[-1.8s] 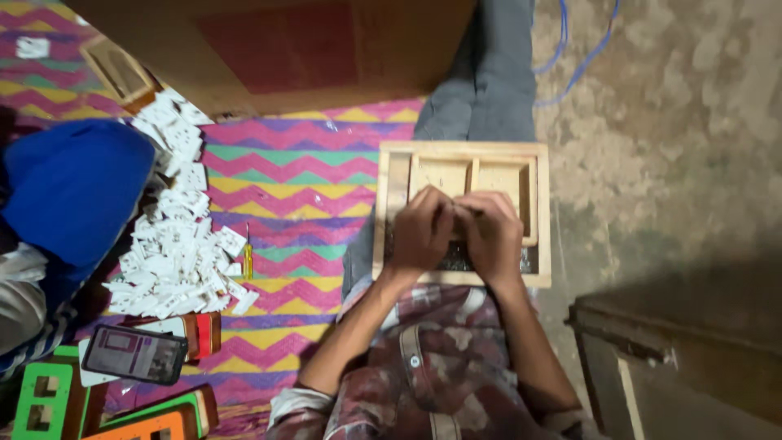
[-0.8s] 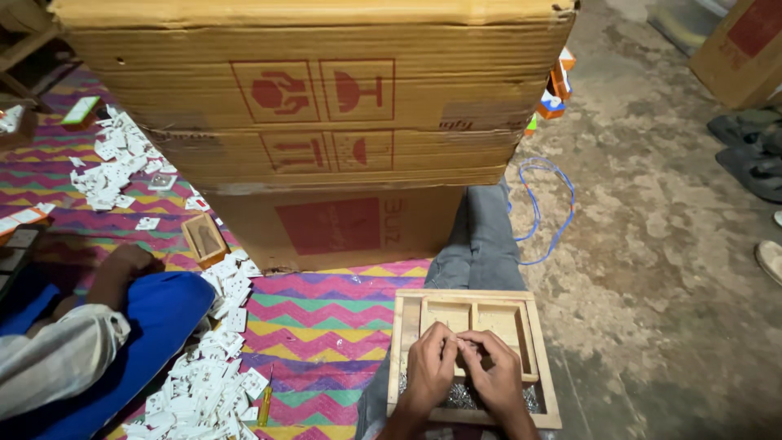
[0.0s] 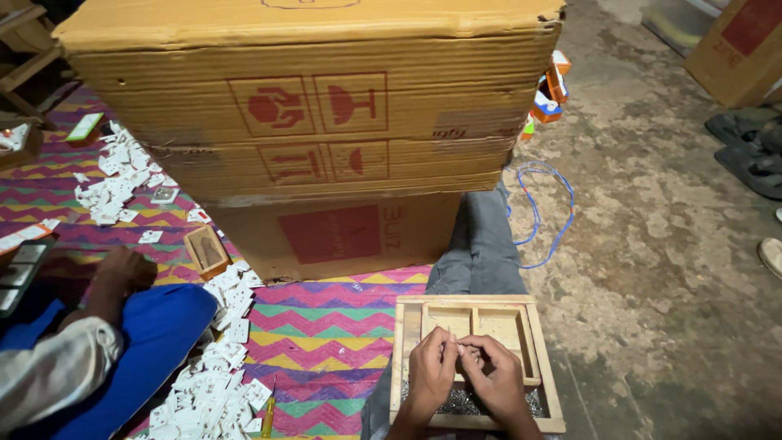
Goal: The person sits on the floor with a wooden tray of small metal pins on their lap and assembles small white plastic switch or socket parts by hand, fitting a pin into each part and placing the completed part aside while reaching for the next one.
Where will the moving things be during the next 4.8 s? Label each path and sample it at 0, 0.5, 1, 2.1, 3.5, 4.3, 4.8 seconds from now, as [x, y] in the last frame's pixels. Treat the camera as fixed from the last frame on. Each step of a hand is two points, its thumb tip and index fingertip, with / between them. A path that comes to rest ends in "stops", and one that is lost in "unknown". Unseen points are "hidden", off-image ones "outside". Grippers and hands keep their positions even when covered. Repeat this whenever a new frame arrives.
left hand: [452, 336]/[450, 345] [455, 337]/[449, 352] [455, 337]/[451, 347] [478, 350]/[469, 345] [465, 326]/[458, 320] unknown
right hand: [463, 352]/[463, 342] [464, 352]/[465, 343] [463, 352]/[464, 341] [536, 349]/[537, 343] [454, 406]/[457, 399] [451, 397]/[455, 392] [449, 398]/[454, 392]

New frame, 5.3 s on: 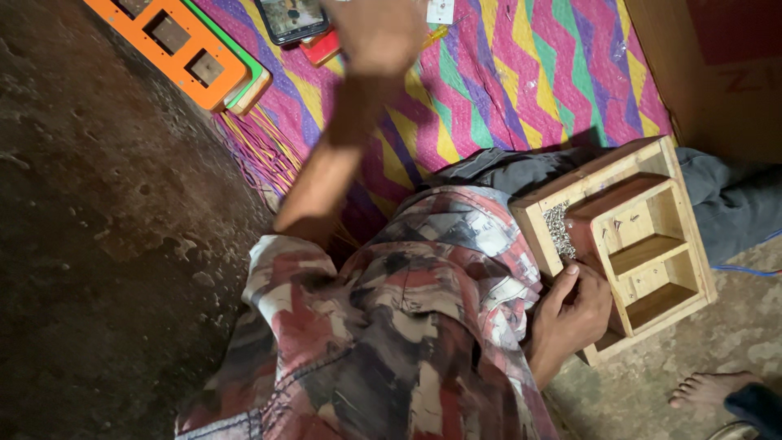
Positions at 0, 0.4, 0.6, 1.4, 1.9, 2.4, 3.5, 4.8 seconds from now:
small metal screw: hidden hidden hidden hidden [601, 287] [658, 282] [657, 272] [652, 269]
left hand: outside/[391, 2] [679, 251]/[666, 240] [651, 293]/[636, 274] [658, 281]/[642, 267] [662, 281]/[651, 269] [650, 286]/[678, 280] [643, 283]/[656, 276] [650, 267]/[643, 266]
right hand: [574, 267]/[575, 264] [567, 269]/[570, 264] [565, 272]/[572, 261] [575, 276]/[579, 271] [605, 293]/[622, 293] [667, 287]/[684, 299] [657, 275]/[666, 285] [658, 271]/[660, 271]

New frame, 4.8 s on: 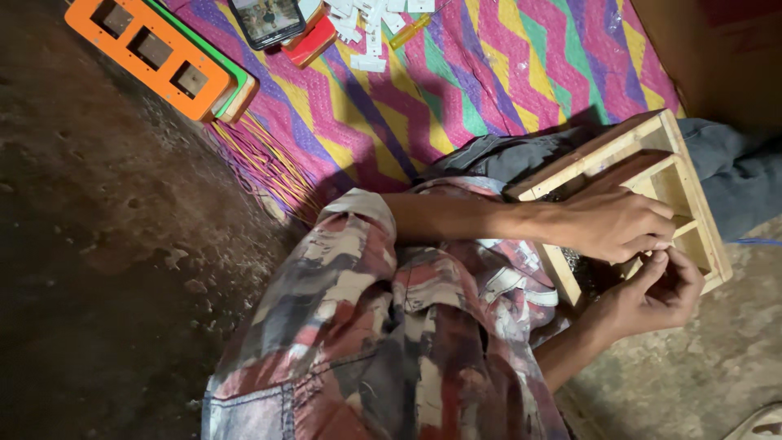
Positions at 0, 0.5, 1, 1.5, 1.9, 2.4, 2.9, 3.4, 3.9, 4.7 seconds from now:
small metal screw: [661, 248] [651, 250] [647, 252] [641, 254] [646, 254] [639, 255] [638, 254] [632, 256] [634, 260] [638, 260]
left hand: [659, 246]/[652, 245] [647, 245]/[644, 241] [740, 365]/[753, 360] outside [648, 252]/[668, 251] [633, 246]/[640, 250] [630, 251]/[640, 250] [630, 248]/[631, 247] [624, 247]/[644, 254] [632, 253]/[644, 256]
right hand: [666, 249]/[669, 250] [658, 253]/[660, 251] [638, 262]/[646, 260] [641, 261]/[652, 260] [635, 258]/[642, 256] [636, 261]/[641, 262] [636, 259]/[639, 261] [631, 266]/[633, 261] [629, 270]/[646, 267] [631, 268]/[648, 267]

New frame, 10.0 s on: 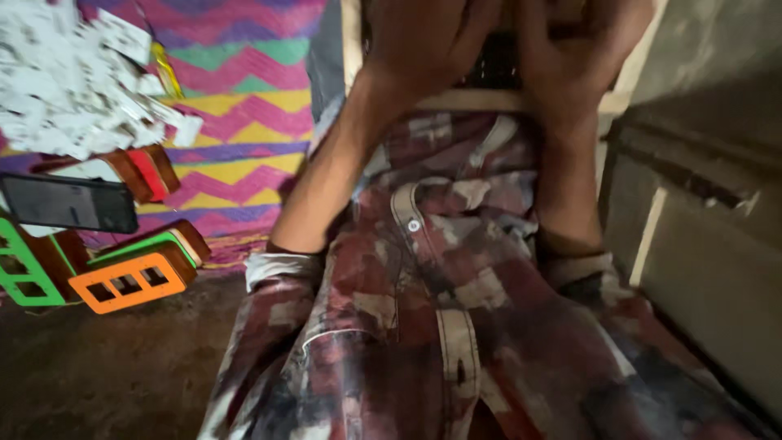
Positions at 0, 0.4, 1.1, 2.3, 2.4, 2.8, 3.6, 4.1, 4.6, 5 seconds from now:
right hand: outside outside outside outside outside [451, 129]/[467, 79] [482, 70]/[481, 59] [487, 61]/[484, 53] [481, 52]/[477, 47] [484, 41]/[481, 35]

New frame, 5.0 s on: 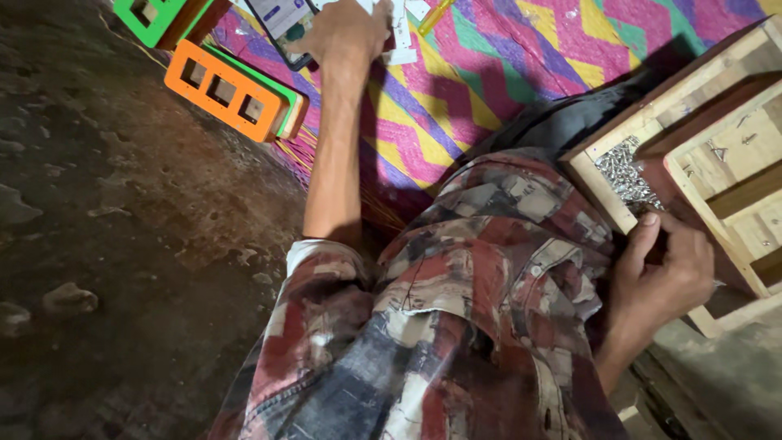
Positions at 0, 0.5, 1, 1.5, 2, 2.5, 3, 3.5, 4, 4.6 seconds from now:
left hand: outside/[347, 10] outside/[336, 4] [542, 3]/[525, 16] outside [772, 159]/[725, 171] [769, 157]/[723, 170] [759, 160]/[722, 175] [750, 163]/[728, 173] [754, 161]/[725, 174] [763, 184]/[735, 182]
right hand: [656, 228]/[655, 223] [657, 228]/[654, 224] [658, 230]/[656, 223] [645, 227]/[646, 232] [592, 246]/[625, 236] [609, 247]/[619, 238] [602, 253]/[621, 240] [562, 230]/[591, 222] [631, 241]/[640, 235] [687, 248]/[695, 245]

